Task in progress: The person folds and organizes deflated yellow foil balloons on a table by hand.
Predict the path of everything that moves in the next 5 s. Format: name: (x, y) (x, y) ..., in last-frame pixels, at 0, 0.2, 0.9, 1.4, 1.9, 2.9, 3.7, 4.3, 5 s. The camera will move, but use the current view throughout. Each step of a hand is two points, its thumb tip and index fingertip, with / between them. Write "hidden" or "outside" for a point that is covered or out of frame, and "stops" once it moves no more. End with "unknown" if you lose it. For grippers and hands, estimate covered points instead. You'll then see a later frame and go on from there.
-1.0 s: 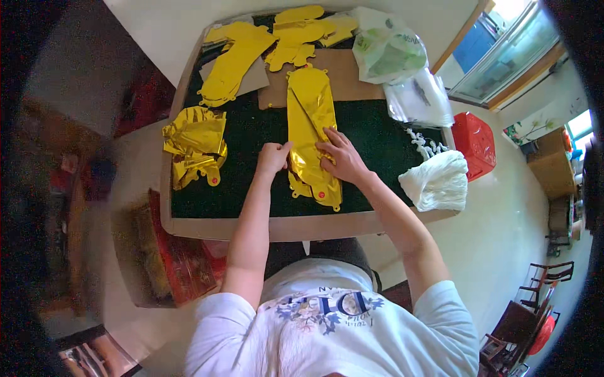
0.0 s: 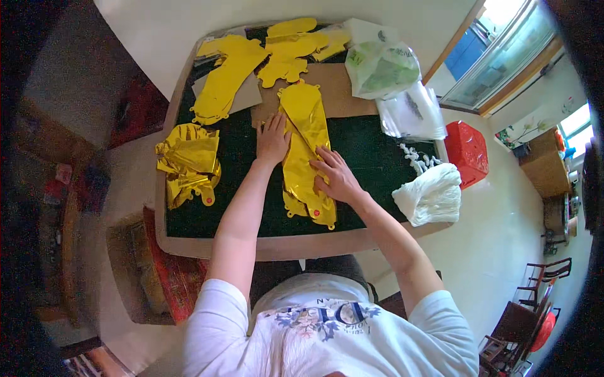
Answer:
grey cardboard sheet: (245, 94) (245, 94) (245, 94) (245, 94) (245, 94) (245, 94) (245, 94) (245, 94) (232, 92)
flat stack of yellow foil balloons: (229, 77) (229, 77) (229, 77) (229, 77) (229, 77) (229, 77) (229, 77) (229, 77) (229, 57)
left hand: (290, 132)/(283, 115) (290, 130)/(284, 115) (288, 122)/(282, 110) (296, 169)/(294, 153) (296, 168)/(293, 151) (304, 170)/(299, 152) (305, 170)/(300, 153) (256, 122)/(254, 112) (222, 82)/(217, 83)
right hand: (320, 177)/(315, 162) (321, 177)/(316, 162) (319, 177)/(314, 162) (320, 177)/(315, 162) (324, 139)/(322, 125) (327, 116)/(328, 103) (329, 183)/(322, 169) stops

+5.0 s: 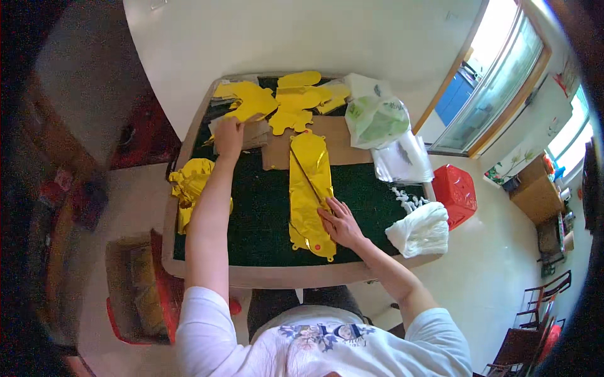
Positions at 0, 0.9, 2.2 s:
grey cardboard sheet: (249, 135) (292, 200) (304, 269)
flat stack of yellow foil balloons: (249, 102) (239, 129) (239, 129)
left hand: (241, 124)/(237, 124) (288, 253)/(286, 241) (278, 247)/(280, 241)
right hand: (327, 221)/(321, 209) (321, 225)/(318, 218) (339, 271)/(334, 268)

